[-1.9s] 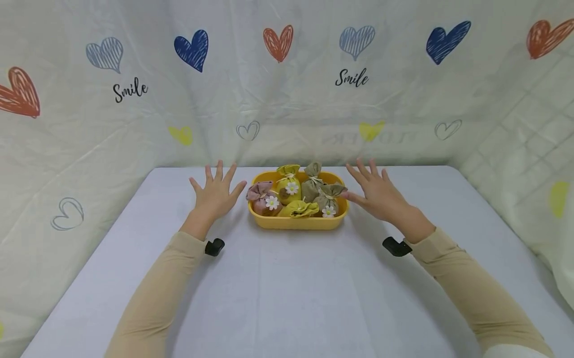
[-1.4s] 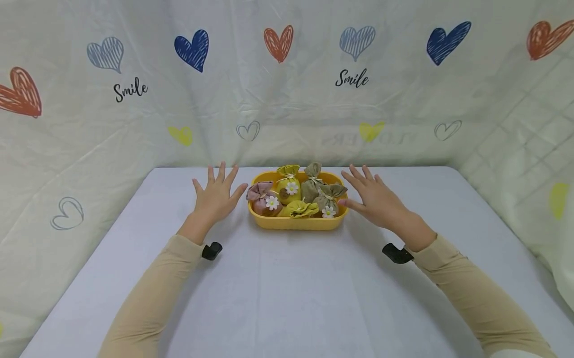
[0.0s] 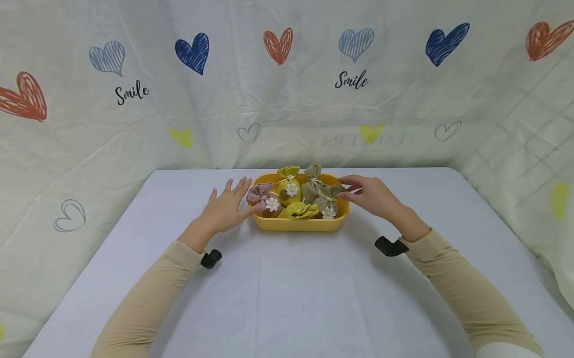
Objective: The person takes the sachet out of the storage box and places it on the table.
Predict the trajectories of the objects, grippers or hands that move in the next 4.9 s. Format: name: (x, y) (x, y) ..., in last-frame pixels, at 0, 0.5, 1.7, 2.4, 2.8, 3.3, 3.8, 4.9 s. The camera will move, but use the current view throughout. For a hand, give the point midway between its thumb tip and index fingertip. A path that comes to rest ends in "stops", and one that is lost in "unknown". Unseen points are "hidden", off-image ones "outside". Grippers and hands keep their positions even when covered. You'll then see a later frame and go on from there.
beige sachet with white flower: (327, 205) (327, 205) (327, 205) (327, 204) (327, 202) (328, 197) (333, 190) (353, 181)
right hand: (347, 188) (346, 190) (344, 190) (340, 187) (339, 184) (343, 175) (350, 166) (371, 156)

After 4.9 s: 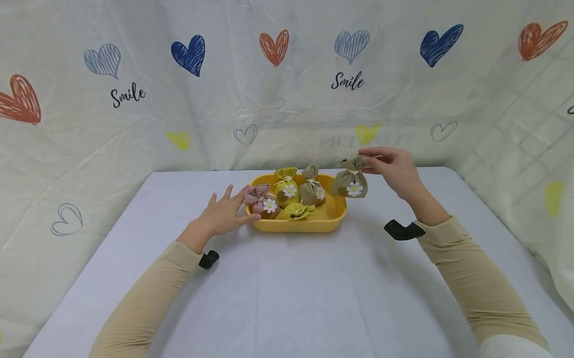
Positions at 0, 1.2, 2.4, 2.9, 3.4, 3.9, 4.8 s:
beige sachet with white flower: (350, 181) (379, 179) (393, 185) (396, 187) stops
right hand: (367, 156) (400, 154) (416, 162) (420, 164) (422, 166) (423, 166) (435, 166)

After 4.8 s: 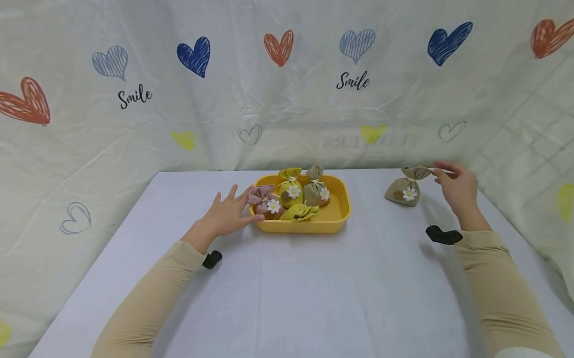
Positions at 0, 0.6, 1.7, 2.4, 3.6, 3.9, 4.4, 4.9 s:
right hand: (442, 167) (439, 160) (395, 166) (361, 181) (324, 213) (320, 211) (313, 208) (310, 202)

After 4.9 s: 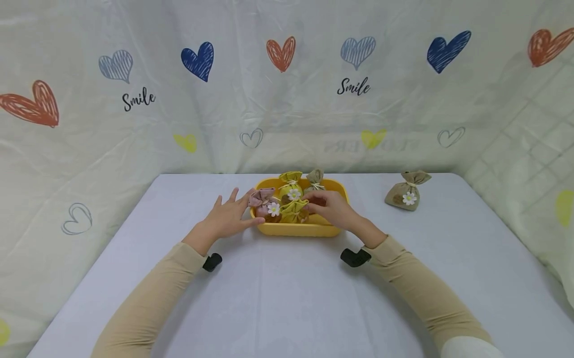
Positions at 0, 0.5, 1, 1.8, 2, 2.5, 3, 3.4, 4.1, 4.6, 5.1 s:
yellow sachet with white flower: (294, 214) (295, 213) (301, 212) (310, 207) (313, 205) (319, 196) (333, 192) (348, 188) (374, 188) (392, 190) (403, 191)
right hand: (311, 205) (310, 203) (314, 199) (323, 187) (326, 184) (333, 176) (349, 169) (366, 166) (397, 167) (414, 169) (427, 171)

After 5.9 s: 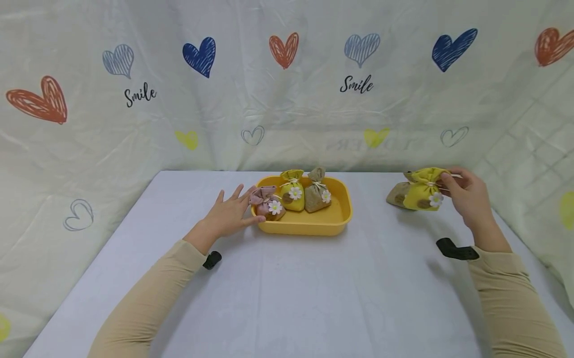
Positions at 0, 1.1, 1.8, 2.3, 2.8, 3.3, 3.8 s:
yellow sachet with white flower: (423, 193) (439, 198) (447, 200) stops
right hand: (450, 174) (464, 179) (471, 180) (471, 184) (472, 187) (486, 186) (489, 179)

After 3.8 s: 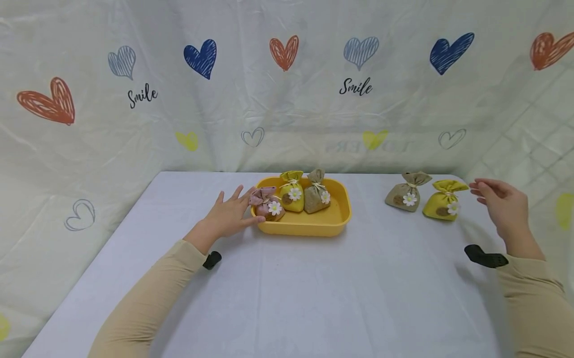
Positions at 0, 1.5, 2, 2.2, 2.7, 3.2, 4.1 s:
right hand: (485, 180) (412, 169) (387, 172) (376, 174) (353, 177) (334, 181) (297, 189)

